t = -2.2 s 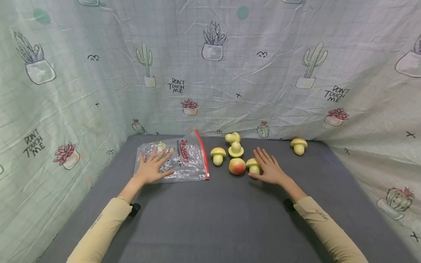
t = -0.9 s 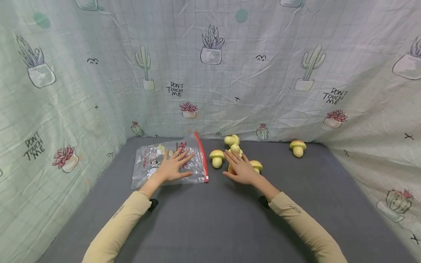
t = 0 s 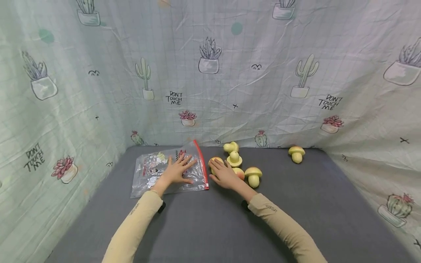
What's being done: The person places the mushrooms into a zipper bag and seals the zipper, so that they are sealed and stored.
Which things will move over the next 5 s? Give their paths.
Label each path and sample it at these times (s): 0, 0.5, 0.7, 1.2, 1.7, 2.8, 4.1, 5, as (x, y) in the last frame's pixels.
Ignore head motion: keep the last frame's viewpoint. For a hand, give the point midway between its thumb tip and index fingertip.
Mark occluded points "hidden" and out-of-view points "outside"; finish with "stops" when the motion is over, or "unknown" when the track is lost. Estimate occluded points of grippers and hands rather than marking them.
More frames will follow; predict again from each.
left hand: (193, 172) (193, 175) (193, 176) (194, 178) (193, 178) (192, 182) (182, 184) (185, 186)
right hand: (208, 170) (204, 173) (203, 176) (203, 181) (203, 182) stops

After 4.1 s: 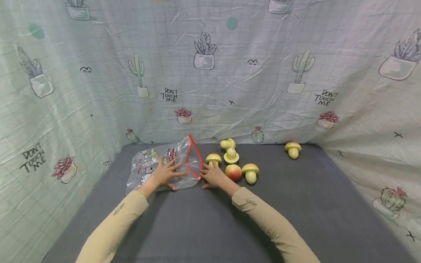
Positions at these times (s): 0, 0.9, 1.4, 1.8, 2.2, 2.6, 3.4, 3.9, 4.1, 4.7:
left hand: (178, 183) (182, 184) (189, 180) (190, 180) stops

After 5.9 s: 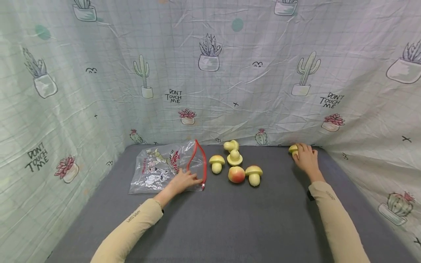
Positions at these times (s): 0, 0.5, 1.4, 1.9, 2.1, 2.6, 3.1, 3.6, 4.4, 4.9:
yellow toy mushroom: (295, 151) (296, 151) (295, 152) (294, 160) (293, 161) (293, 163) (293, 164) (292, 167) (283, 169) (273, 169)
right hand: (296, 149) (298, 149) (295, 154) (291, 161) (289, 163) (290, 164) (290, 166) (290, 167) (281, 169) (272, 169)

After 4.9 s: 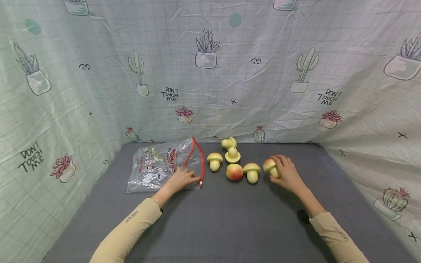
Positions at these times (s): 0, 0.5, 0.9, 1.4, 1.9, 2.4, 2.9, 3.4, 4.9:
yellow toy mushroom: (272, 167) (258, 170) (248, 170) (233, 172) (223, 173) (214, 172) (207, 170) (204, 172) (199, 173)
left hand: (194, 180) (193, 180) (192, 181) (191, 181) (188, 185) (186, 192) (189, 194) (191, 190) (193, 191)
right hand: (270, 167) (255, 169) (244, 169) (230, 173) (220, 173) (211, 172) (203, 170) (200, 172) (205, 181)

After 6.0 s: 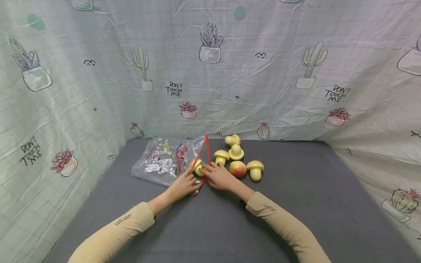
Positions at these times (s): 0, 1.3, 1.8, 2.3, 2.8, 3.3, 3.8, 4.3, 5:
yellow toy mushroom: (199, 168) (192, 165) (191, 166) (189, 164) (185, 163) (184, 164) stops
right hand: (202, 177) (199, 173) (199, 177) (197, 175) (194, 173) (193, 172) (193, 172) (194, 173) (200, 172)

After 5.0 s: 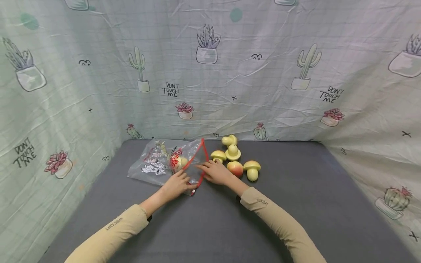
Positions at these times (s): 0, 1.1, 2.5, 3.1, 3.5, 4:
right hand: (197, 172) (232, 169) (247, 174) (247, 175) (247, 174) (248, 172)

